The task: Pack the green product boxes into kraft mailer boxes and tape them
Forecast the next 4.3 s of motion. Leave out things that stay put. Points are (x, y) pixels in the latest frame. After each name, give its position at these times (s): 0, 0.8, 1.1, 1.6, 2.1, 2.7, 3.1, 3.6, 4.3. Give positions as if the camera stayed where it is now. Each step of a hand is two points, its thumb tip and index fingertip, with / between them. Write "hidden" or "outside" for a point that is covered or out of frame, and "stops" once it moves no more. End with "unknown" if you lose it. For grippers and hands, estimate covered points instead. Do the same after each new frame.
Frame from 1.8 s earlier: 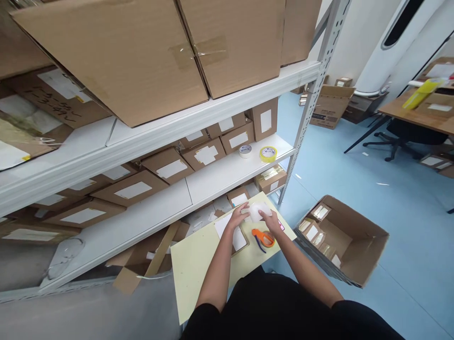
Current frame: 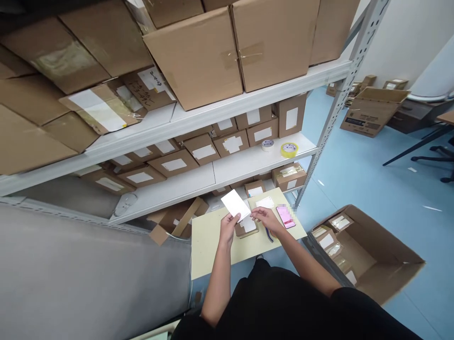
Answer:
white shipping label: (236, 205) (246, 206) (245, 208) (243, 216) (240, 217) (227, 214) (228, 221) (253, 219) (237, 209)
left hand: (241, 213)/(241, 211) (250, 216)/(250, 212) (250, 218)/(249, 214) (258, 222)/(259, 220) (254, 225)/(257, 220) (234, 226)/(239, 216) (234, 224)/(238, 216) (252, 216)/(259, 215) (232, 206)/(235, 213)
right hand: (252, 213)/(251, 213) (261, 216)/(261, 219) (262, 218)/(261, 220) (258, 223)/(259, 224) (256, 224)/(254, 223) (233, 223)/(235, 225) (232, 221)/(234, 223) (260, 217)/(261, 218) (263, 209)/(267, 213)

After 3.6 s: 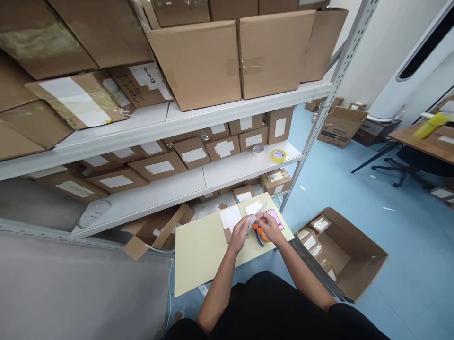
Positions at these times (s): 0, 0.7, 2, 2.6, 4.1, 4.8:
white shipping label: (249, 222) (232, 213) (154, 242) (220, 227) (233, 223) hidden
left hand: (249, 219)/(255, 218) (227, 210)/(229, 218) (155, 248)/(158, 249) (216, 235)/(214, 239) (231, 233)/(230, 224) (217, 238)/(215, 234)
right hand: (256, 220)/(257, 222) (259, 212)/(262, 217) (165, 234)/(168, 241) (225, 230)/(227, 232) (242, 246)/(239, 235) (222, 235)/(226, 231)

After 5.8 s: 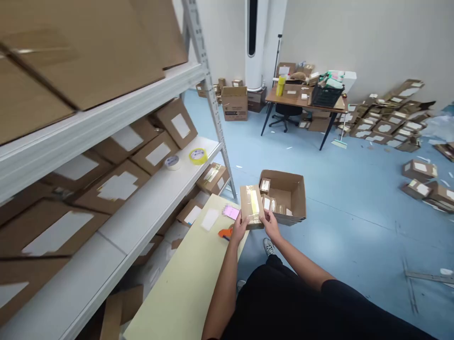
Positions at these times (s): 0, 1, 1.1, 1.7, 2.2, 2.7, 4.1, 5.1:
small kraft mailer box: (251, 206) (273, 180) (281, 194) stops
orange and blue tape dispenser: (226, 233) (226, 233) (226, 233) (226, 233) (226, 233) (233, 233) (186, 273) (185, 235)
left hand: (248, 216)/(244, 207) (253, 172)/(247, 169) (249, 174)/(243, 172) (203, 223)/(202, 217) (196, 255)/(193, 250) (220, 269)/(216, 267) (152, 297)/(160, 292) (137, 260)/(140, 253)
right hand: (259, 215)/(260, 209) (273, 172)/(272, 167) (267, 173)/(265, 168) (218, 215)/(214, 208) (219, 235)/(217, 228) (234, 244)/(232, 238) (188, 292)/(188, 275) (188, 242)/(188, 236)

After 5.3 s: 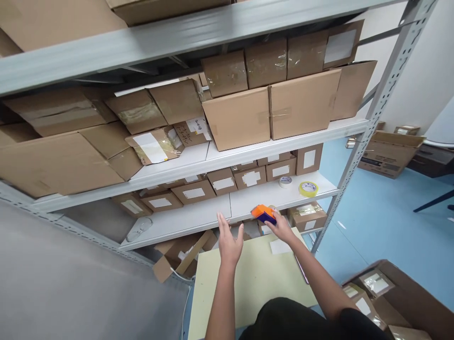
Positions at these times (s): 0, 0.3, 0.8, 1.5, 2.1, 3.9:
orange and blue tape dispenser: (265, 214) (266, 200) stops
left hand: (241, 225)/(225, 211) (237, 237)/(229, 223) (226, 259)/(224, 247) outside outside outside
right hand: (266, 221)/(267, 215) (268, 204)/(268, 198) (251, 213)/(249, 207) outside outside outside

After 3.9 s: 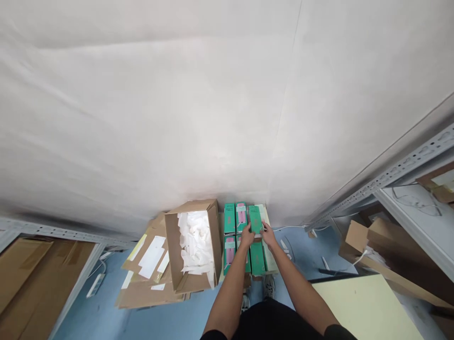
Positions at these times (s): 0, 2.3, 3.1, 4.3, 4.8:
green product box: (255, 219) outside outside outside outside
left hand: (257, 233)/(255, 222) outside outside outside outside
right hand: (260, 230)/(258, 221) outside outside outside outside

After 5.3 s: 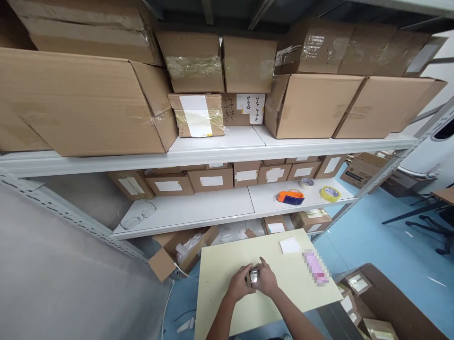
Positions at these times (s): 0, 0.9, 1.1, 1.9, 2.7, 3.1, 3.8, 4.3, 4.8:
white tumbler with metal lid: (255, 277) (265, 260) (262, 263) (258, 265) (259, 260) stops
left hand: (254, 293)/(255, 265) (255, 294)/(245, 256) (249, 285)/(241, 255) (263, 267)/(254, 254) (262, 255)/(255, 238) (264, 255)/(258, 242) (262, 254)/(249, 234) (262, 257)/(245, 233) (266, 253)/(256, 238)
right hand: (255, 284)/(254, 272) (270, 249)/(273, 241) (264, 251)/(268, 242) (266, 270)/(268, 245) (261, 281)/(268, 247) (261, 282)/(271, 247) (259, 281)/(272, 248) (260, 282)/(272, 247) (267, 285)/(272, 253)

